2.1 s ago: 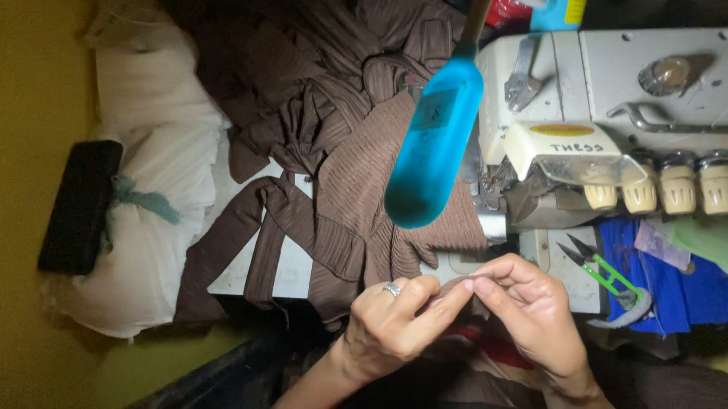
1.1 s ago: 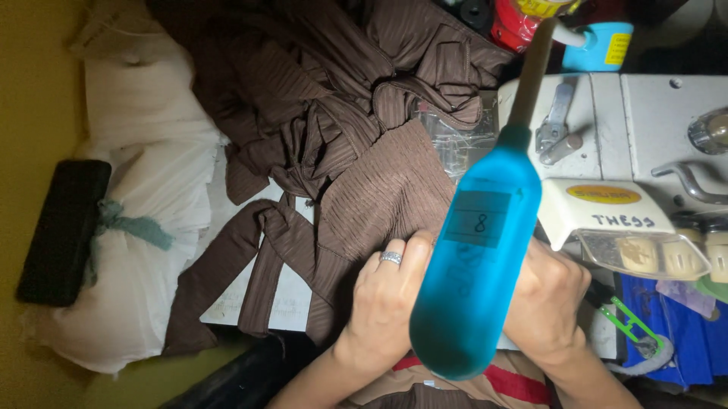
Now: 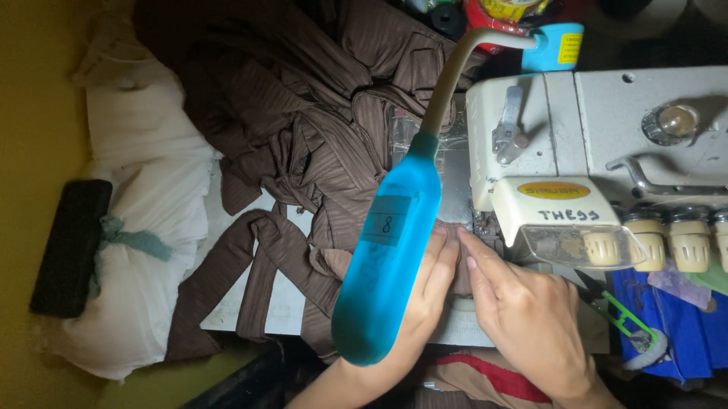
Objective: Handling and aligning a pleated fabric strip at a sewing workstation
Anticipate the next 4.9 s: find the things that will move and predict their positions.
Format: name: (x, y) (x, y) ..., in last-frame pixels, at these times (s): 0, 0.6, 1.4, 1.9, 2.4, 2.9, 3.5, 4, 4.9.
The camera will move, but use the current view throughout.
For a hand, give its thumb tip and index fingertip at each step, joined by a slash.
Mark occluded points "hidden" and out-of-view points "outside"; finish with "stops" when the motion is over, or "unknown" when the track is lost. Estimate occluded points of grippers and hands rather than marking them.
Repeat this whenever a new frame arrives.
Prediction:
brown ribbed garment with straps: (339, 233) (429, 217) (424, 263) (429, 262) (428, 256) (472, 273) (433, 272) (435, 272) (432, 266)
left hand: (442, 269)/(455, 236) (471, 296)/(491, 263) (479, 350)/(486, 335) (499, 356)/(491, 354) (495, 345)/(471, 348) (501, 305)/(462, 282) (485, 373)/(500, 347) (466, 370)/(475, 358) (487, 398)/(501, 369)
right hand: (480, 269)/(463, 232) (482, 316)/(486, 310) (513, 353)/(480, 316) (490, 361)/(479, 326) (498, 345)/(480, 339) (498, 343)/(475, 337) (495, 344)/(478, 346) (495, 345)/(473, 336) (499, 348)/(481, 321)

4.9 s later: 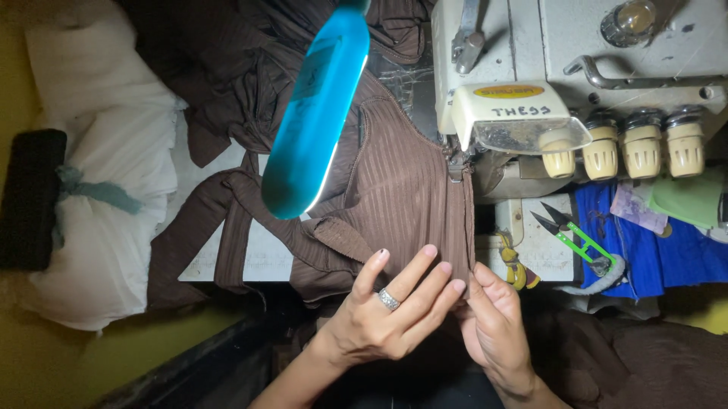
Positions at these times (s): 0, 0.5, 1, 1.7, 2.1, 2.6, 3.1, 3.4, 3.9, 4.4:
brown ribbed garment with straps: (398, 199) (402, 194) (394, 163) (407, 202) (393, 148) (383, 104) (421, 168) (421, 192) (400, 190) (409, 223)
left hand: (444, 308)/(459, 283) (448, 307)/(457, 291) (434, 215)/(428, 228) (418, 150)/(420, 147) (417, 242)/(445, 213) (404, 193)/(436, 165) (425, 192)/(423, 158) (438, 250)/(437, 187) (443, 231)/(461, 173) (391, 338)/(365, 296)
right hand: (465, 277)/(449, 255) (457, 280)/(439, 258) (447, 281)/(435, 296) (448, 221)/(473, 263) (456, 221)/(471, 254) (474, 200)/(480, 251) (394, 262)/(398, 257) (422, 313)/(418, 299) (418, 304)/(414, 296) (403, 320)/(396, 311)

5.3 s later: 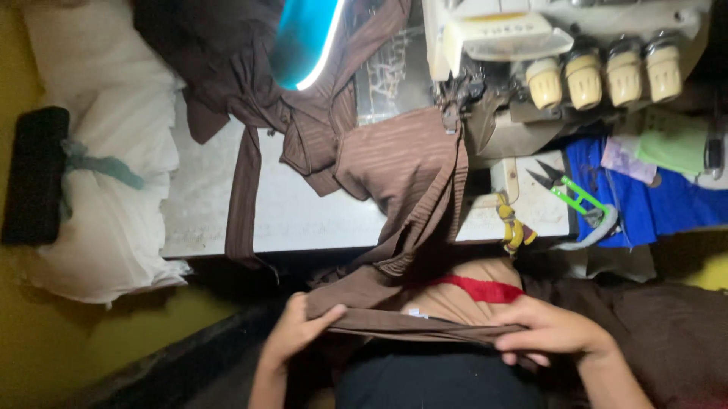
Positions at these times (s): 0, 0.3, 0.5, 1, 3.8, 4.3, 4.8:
brown ribbed garment with straps: (404, 187) (399, 185) (395, 188) (404, 189) hidden (394, 175) (407, 171)
left hand: (348, 310)/(349, 306) (329, 295)/(329, 296) (423, 310)/(429, 253) (357, 259)/(341, 210) (265, 246)/(286, 227) (349, 248)/(364, 225) (349, 216)/(377, 196)
right hand: (495, 344)/(489, 351) (574, 327)/(550, 331) (441, 362)/(425, 310) (529, 341)/(515, 333) unknown

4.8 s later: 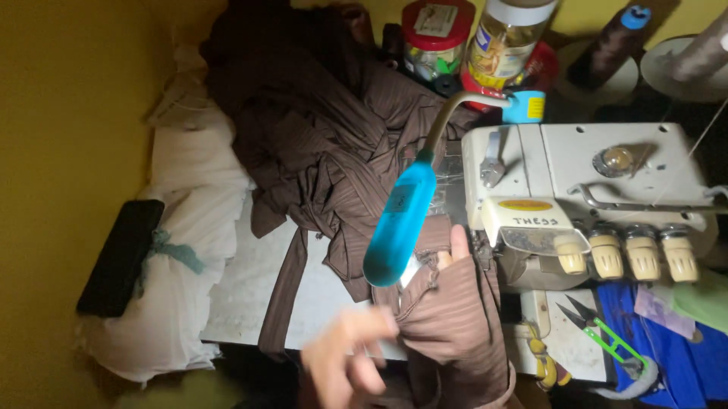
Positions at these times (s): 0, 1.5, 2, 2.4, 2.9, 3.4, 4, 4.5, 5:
brown ribbed garment with straps: (444, 307) (438, 292) (441, 296) (424, 299) (428, 290) (434, 310) (428, 300) (441, 321) (447, 310)
left hand: (394, 359)/(416, 332) (436, 377)/(420, 342) (394, 331)/(403, 315) (375, 266)/(377, 265) (382, 350)/(371, 358) outside (372, 387)/(366, 377) outside outside/(472, 406)
right hand: (413, 260)/(449, 230) (437, 359)/(456, 333) (464, 371)/(462, 356) (433, 358)/(434, 342) (442, 348)/(476, 370) outside/(425, 387) (426, 380)/(422, 370) outside/(460, 387) outside

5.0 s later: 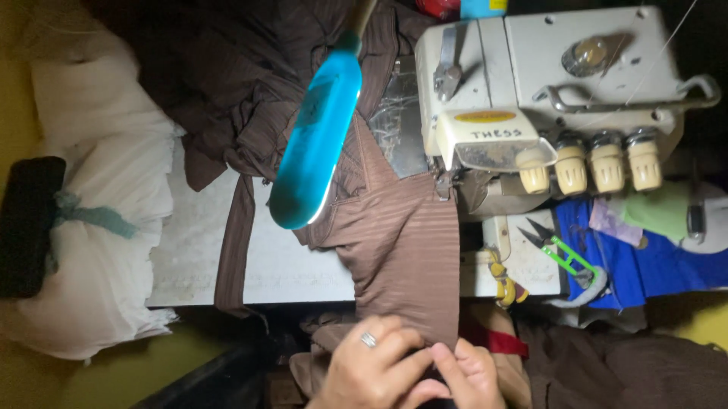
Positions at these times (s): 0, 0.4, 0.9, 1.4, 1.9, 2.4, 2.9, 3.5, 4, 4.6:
brown ribbed garment with straps: (404, 250) (411, 231) (392, 212) (389, 206) (393, 249) (394, 246) (391, 230) (390, 174) (391, 127) (396, 222)
left hand: (444, 375)/(429, 345) (414, 254)/(398, 207) (393, 153)/(366, 122) (430, 307)/(401, 307) (423, 382)/(441, 373) (435, 384)/(446, 357) (332, 268)/(340, 273) (432, 254)/(434, 226) (412, 189)/(403, 181) (364, 247)/(330, 230)
right hand: (435, 349)/(418, 346) (427, 325)/(418, 311) (437, 240)/(423, 233) (421, 305)/(417, 294) (442, 369)/(441, 341) (470, 358)/(445, 336) (435, 367)/(428, 349) (434, 287)/(432, 270) (439, 238)/(430, 211) (417, 267)/(422, 289)

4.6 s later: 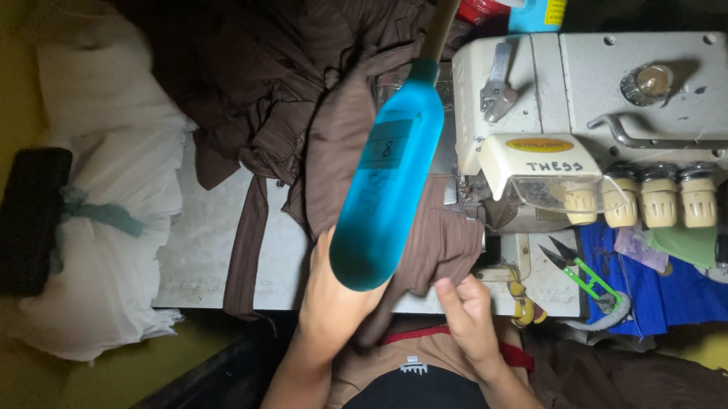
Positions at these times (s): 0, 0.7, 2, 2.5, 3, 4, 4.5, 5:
brown ribbed garment with straps: (421, 233) (416, 221) (381, 231) (390, 230) (385, 232) (412, 269) (423, 245) (358, 181)
left hand: (387, 258)/(352, 238) (470, 278)/(474, 226) (521, 274)/(506, 270) (507, 283)/(528, 276) (504, 281)/(514, 266) (336, 197)/(346, 209) (374, 212)/(364, 194) (390, 239)/(383, 204)
right hand: (440, 280)/(444, 304) (466, 321)/(471, 283) (521, 288)/(515, 281) (520, 284)/(517, 278) (517, 277)/(508, 281) (446, 312)/(443, 322) (436, 298)/(443, 313) (441, 302)/(440, 302)

